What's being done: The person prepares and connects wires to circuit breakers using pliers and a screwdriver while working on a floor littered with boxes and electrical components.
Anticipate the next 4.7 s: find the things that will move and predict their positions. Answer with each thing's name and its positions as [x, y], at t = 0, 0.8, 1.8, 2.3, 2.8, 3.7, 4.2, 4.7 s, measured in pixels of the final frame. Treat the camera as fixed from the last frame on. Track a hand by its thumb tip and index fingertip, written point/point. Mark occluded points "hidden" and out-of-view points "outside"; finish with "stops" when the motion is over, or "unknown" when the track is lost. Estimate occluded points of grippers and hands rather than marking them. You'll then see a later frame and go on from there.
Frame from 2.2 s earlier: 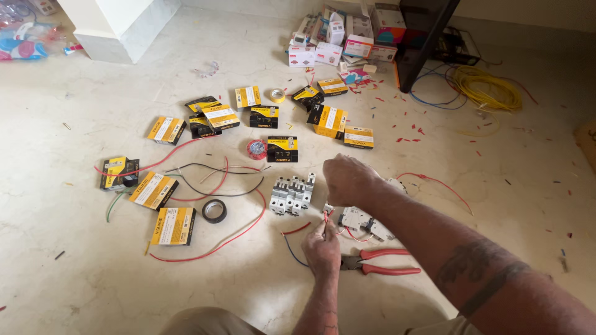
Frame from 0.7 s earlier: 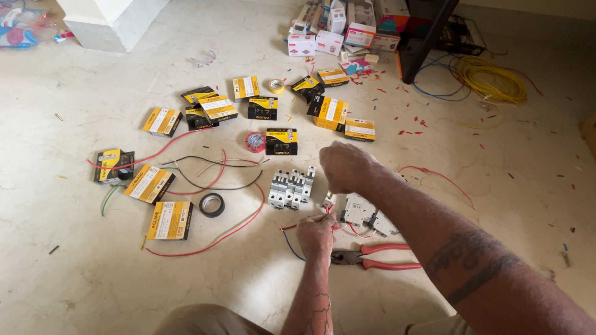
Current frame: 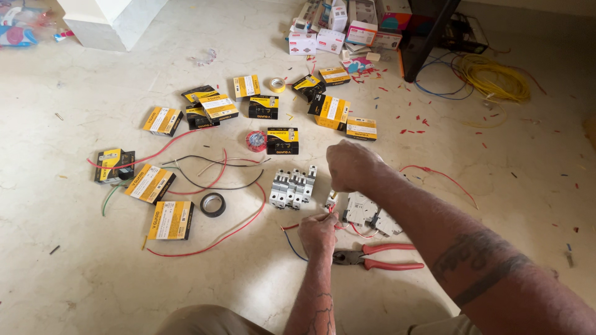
yellow screwdriver: [332, 194] hidden [337, 189] [337, 191] [336, 194] [336, 196] [337, 194] [359, 204]
white single-pole circuit breaker: [332, 201] [333, 204] [333, 198] [334, 203] [333, 203] [334, 204] [335, 201] [343, 195]
left hand: [336, 212]/[339, 218] [331, 214]/[327, 218] [342, 207]/[324, 205] [342, 204]/[331, 208] [339, 206]/[332, 208] [338, 205]/[330, 207] [340, 204]/[329, 208] [340, 207]/[327, 204]
right hand: [343, 177]/[341, 169] [338, 188]/[328, 173] [348, 182]/[342, 170] [344, 188]/[331, 177] [347, 184]/[340, 177] [342, 190]/[345, 178] [349, 195]/[350, 188] [363, 206]/[374, 203]

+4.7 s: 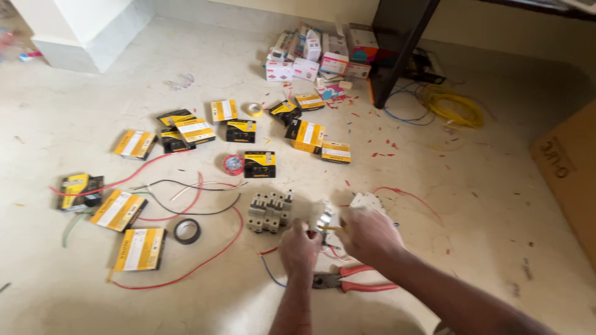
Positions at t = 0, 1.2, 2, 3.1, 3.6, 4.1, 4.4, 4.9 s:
yellow screwdriver: [333, 228] [358, 253] [330, 254] [332, 256] [331, 251] [335, 261] [333, 251] [334, 256]
red jumper wire: hidden [316, 253] [312, 255] [315, 262] [315, 266] stops
left hand: [316, 230]/[304, 228] [307, 214]/[324, 223] [299, 216]/[314, 214] [298, 219]/[315, 219] [295, 218]/[313, 220] [296, 220]/[315, 220] [296, 217]/[313, 219] [302, 221]/[317, 223]
right hand: [337, 230]/[348, 227] [356, 256]/[358, 261] [340, 259]/[336, 273] [338, 258]/[342, 268] [349, 271]/[350, 261] [338, 269]/[341, 271] [341, 263]/[352, 268] [343, 263]/[337, 274]

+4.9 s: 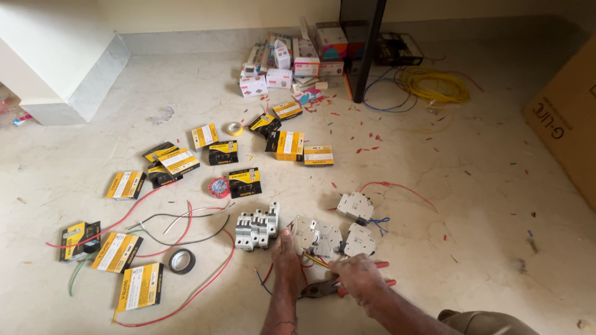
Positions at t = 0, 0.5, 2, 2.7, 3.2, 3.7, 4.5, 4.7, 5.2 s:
yellow screwdriver: [319, 262] [315, 257] [322, 255] [318, 250] [316, 248] [320, 252] [331, 227] [317, 237] [311, 234]
white single-pole circuit breaker: [303, 234] [297, 230] [301, 231] [297, 228] [295, 226] [302, 230] [314, 236] [316, 229] [309, 231]
red jumper wire: [304, 275] [304, 271] [306, 270] [308, 270] [308, 268] [312, 272] [312, 269] [314, 263] [310, 267]
left hand: [284, 231]/[301, 229] [277, 229]/[294, 224] [284, 229]/[295, 225] [280, 229]/[294, 224] [279, 230]/[293, 223] [285, 231]/[298, 226] [303, 235]/[307, 226] [302, 244]/[312, 230] [308, 277]/[294, 240]
right hand: [329, 267]/[326, 279] [324, 267]/[336, 267] [332, 263]/[342, 268] [335, 267]/[337, 252] [332, 260]/[336, 251] [326, 256]/[339, 263] [329, 240]/[333, 233] [315, 249]/[315, 233] [312, 246]/[315, 235]

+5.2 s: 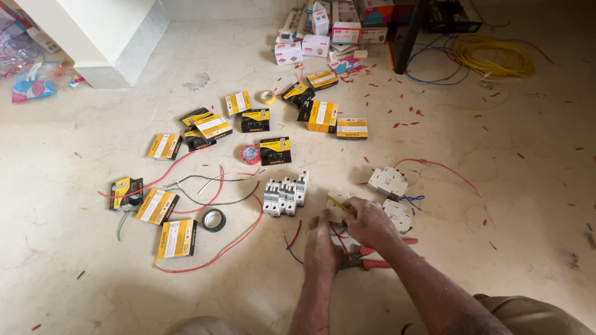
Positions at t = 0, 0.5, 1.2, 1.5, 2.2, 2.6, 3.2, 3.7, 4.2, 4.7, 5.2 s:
red-handled pliers: [363, 259] [363, 259] [363, 259] [363, 259] [363, 259] [363, 259] [363, 259] [350, 252] [357, 242] [345, 241] [331, 209]
yellow screwdriver: [343, 207] [345, 208] [346, 208] [340, 215] [316, 239] [313, 228] [326, 235] stops
red jumper wire: [339, 239] [319, 222] [317, 220] [313, 222] [308, 212] [308, 212] [308, 212] [308, 212] [308, 212] hidden hidden
short white wire: [209, 182] [209, 182] [209, 182] [209, 182] [209, 182] hidden hidden hidden [297, 230] [302, 268] hidden
short thin red wire: [242, 173] [242, 173] [242, 173] [242, 173] [242, 173] [242, 173] [241, 168] [240, 163] [304, 166] [314, 199] [308, 199]
left hand: [338, 248]/[326, 211] [328, 222]/[324, 225] [322, 219]/[327, 227] [321, 220]/[320, 218] [276, 202]/[280, 198] [224, 174]/[227, 166] [237, 185]/[234, 173] [238, 169]/[232, 165] [299, 176]/[300, 179] [312, 205]/[314, 206] [309, 202]/[309, 200]
right hand: [344, 218]/[347, 207] [348, 220]/[347, 205] [350, 219]/[348, 205] [350, 223]/[348, 212] [335, 239]/[326, 239] [337, 239]/[331, 236] [361, 247]/[356, 243] [368, 266]/[363, 254] [363, 247]/[368, 242] [337, 247]/[331, 250] [336, 236]/[338, 236]

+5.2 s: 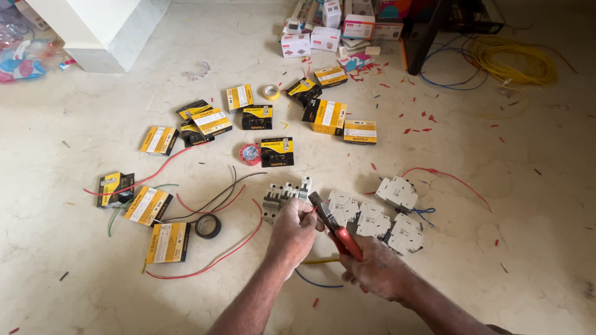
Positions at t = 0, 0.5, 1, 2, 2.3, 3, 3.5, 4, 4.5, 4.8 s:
red-handled pliers: [339, 233] [339, 234] [339, 232] [349, 247] [373, 223] [367, 220] [362, 224] [360, 226] [358, 232] [358, 232]
short white wire: hidden hidden hidden hidden [306, 229] [335, 264] [337, 255] [331, 257] [328, 266] [326, 271]
short thin red wire: [312, 210] [312, 213] [312, 212] [312, 209] [317, 209] [329, 207] [322, 203] [324, 204] [331, 216] [330, 219]
left hand: [313, 214]/[313, 212] [313, 214]/[313, 214] [313, 217]/[315, 218] [320, 207]/[312, 220] [319, 224]/[310, 227] [340, 210]/[343, 215] [337, 210]/[340, 212] [336, 211]/[336, 214] [353, 238]/[332, 232] [351, 224]/[332, 227]
right hand: [340, 255]/[342, 253] [344, 254]/[354, 261] [345, 252]/[357, 251] [336, 237]/[321, 254] [362, 220]/[349, 233] [373, 241]/[388, 239] [370, 246]/[385, 253] [359, 240]/[378, 249] [360, 248]/[370, 256] [362, 249]/[380, 262]

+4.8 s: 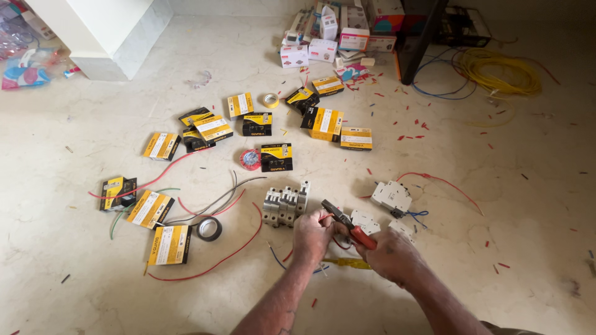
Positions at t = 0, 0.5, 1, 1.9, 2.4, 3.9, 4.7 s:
red-handled pliers: [353, 229] [360, 235] [362, 237] [365, 256] [345, 303] stops
short white wire: [321, 268] [326, 270] hidden hidden [278, 292] hidden hidden
short thin red wire: [326, 218] [331, 218] [334, 219] [304, 207] hidden [326, 226] [331, 230]
left hand: [346, 222]/[328, 226] [337, 222]/[335, 221] [335, 223]/[334, 223] [314, 208]/[314, 205] [302, 224]/[307, 227] [319, 232]/[324, 228] [325, 228]/[323, 228]
right hand: [356, 246]/[374, 259] [357, 252]/[364, 258] [357, 254]/[363, 258] [377, 275]/[388, 279] [357, 316]/[355, 298] [337, 228]/[334, 222] [339, 223]/[336, 229]

